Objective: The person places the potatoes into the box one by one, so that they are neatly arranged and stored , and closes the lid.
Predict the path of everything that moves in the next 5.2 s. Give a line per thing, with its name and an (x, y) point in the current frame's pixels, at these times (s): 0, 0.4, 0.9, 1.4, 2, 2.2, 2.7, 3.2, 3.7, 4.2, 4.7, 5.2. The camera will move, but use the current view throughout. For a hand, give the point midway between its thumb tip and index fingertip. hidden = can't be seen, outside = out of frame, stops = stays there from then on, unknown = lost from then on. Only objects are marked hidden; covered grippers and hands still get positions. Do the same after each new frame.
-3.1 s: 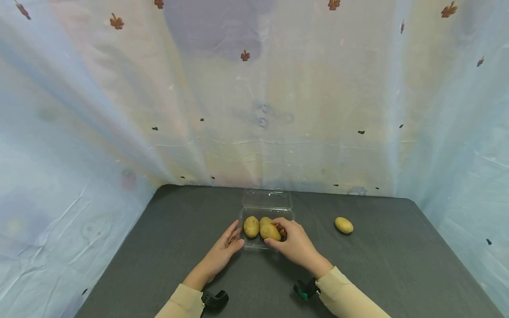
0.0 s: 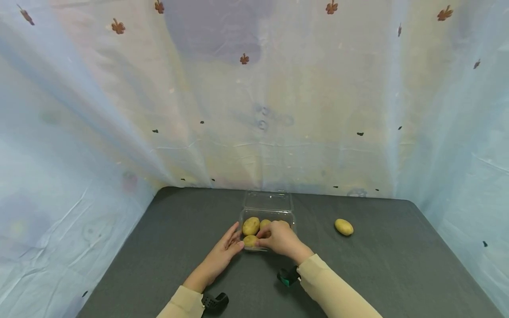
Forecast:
right hand: (252, 243) (252, 241) (270, 229) (297, 221) (331, 220) (337, 220) (346, 225) (344, 227) (343, 227) (342, 228) stops

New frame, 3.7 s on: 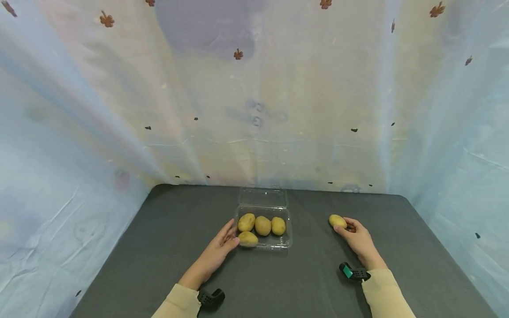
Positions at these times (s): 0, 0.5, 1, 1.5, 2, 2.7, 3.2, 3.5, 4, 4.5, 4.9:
yellow potato: (338, 222) (338, 222) (338, 222) (336, 225) (330, 221) (301, 218) (285, 226) (278, 229) (269, 235) (268, 235) (267, 238)
right hand: (337, 223) (336, 223) (335, 225) (334, 226) (328, 222) (297, 221) (281, 229) (274, 231) (265, 236) stops

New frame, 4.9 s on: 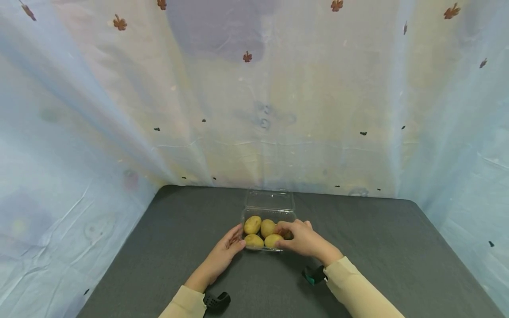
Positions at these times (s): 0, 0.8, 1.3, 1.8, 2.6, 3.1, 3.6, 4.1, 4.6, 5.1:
right hand: (271, 240) (272, 244) (277, 231) (289, 218) (290, 218) stops

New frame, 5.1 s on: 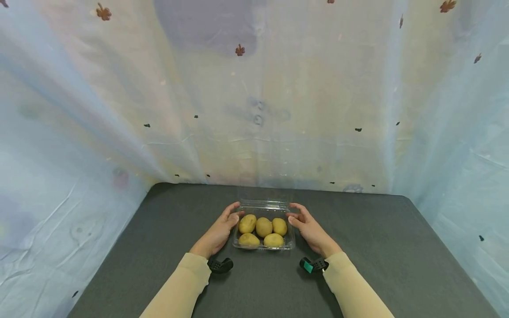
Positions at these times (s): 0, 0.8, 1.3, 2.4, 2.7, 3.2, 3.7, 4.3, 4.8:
left hand: (235, 209) (234, 211) (235, 212) (234, 212) (234, 213) (233, 213) (233, 223) (232, 230) (231, 230)
right hand: (286, 212) (288, 213) (288, 215) (290, 217) (288, 215) (288, 226) (289, 230) (289, 239) (289, 248)

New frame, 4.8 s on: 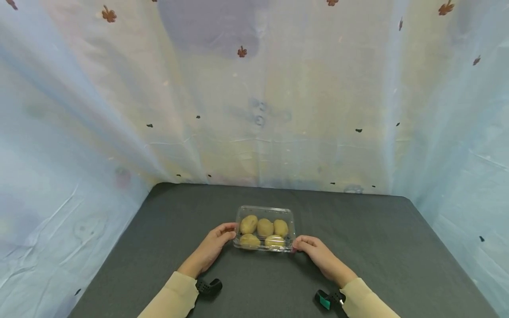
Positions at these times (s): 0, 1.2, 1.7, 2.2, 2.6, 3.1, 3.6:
left hand: (233, 230) (233, 231) (233, 239) (233, 243) stops

